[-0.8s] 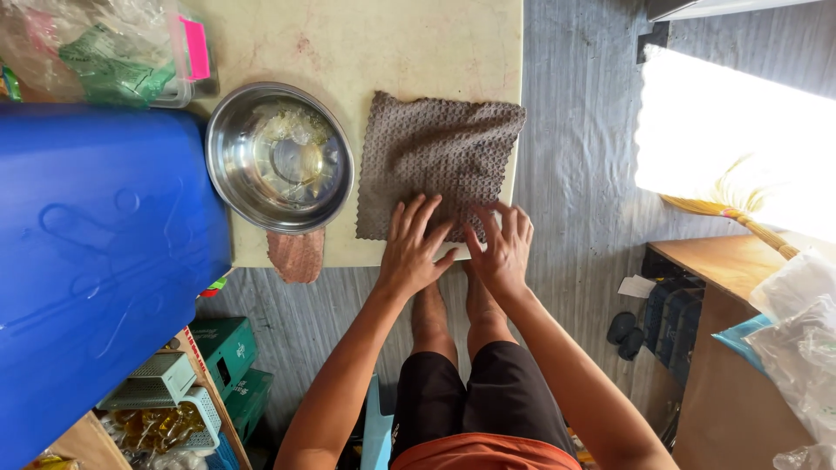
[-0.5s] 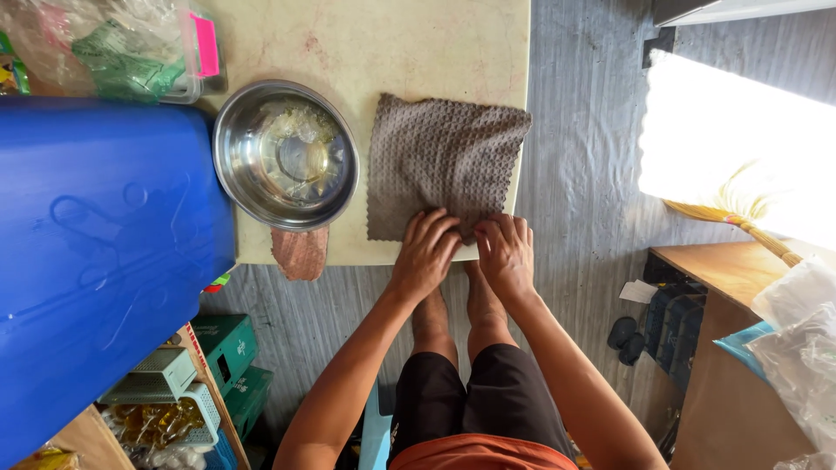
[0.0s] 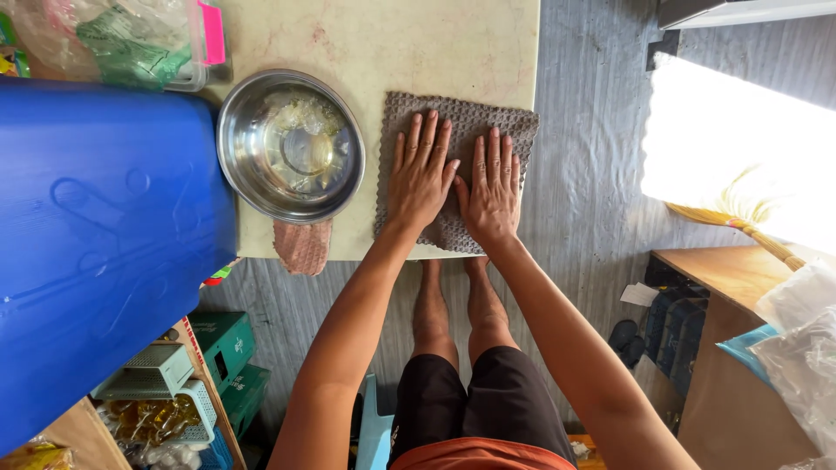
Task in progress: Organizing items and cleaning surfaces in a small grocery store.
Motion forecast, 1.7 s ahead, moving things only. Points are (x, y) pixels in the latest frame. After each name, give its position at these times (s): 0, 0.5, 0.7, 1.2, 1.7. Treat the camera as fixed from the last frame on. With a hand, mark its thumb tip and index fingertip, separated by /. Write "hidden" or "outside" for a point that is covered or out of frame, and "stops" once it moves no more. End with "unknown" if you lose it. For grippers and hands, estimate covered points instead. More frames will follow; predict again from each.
gray-brown textured cleaning cloth: (455, 172) (443, 181) (447, 194) (451, 267) (451, 267)
left hand: (456, 160)/(446, 121) (457, 157)/(445, 115) (456, 163)/(444, 121) (437, 204)/(406, 163) (448, 255)/(409, 200)
right hand: (456, 176)/(483, 137) (461, 174)/(486, 134) (459, 179)/(484, 138) (466, 210)/(487, 160) (459, 271)/(482, 207)

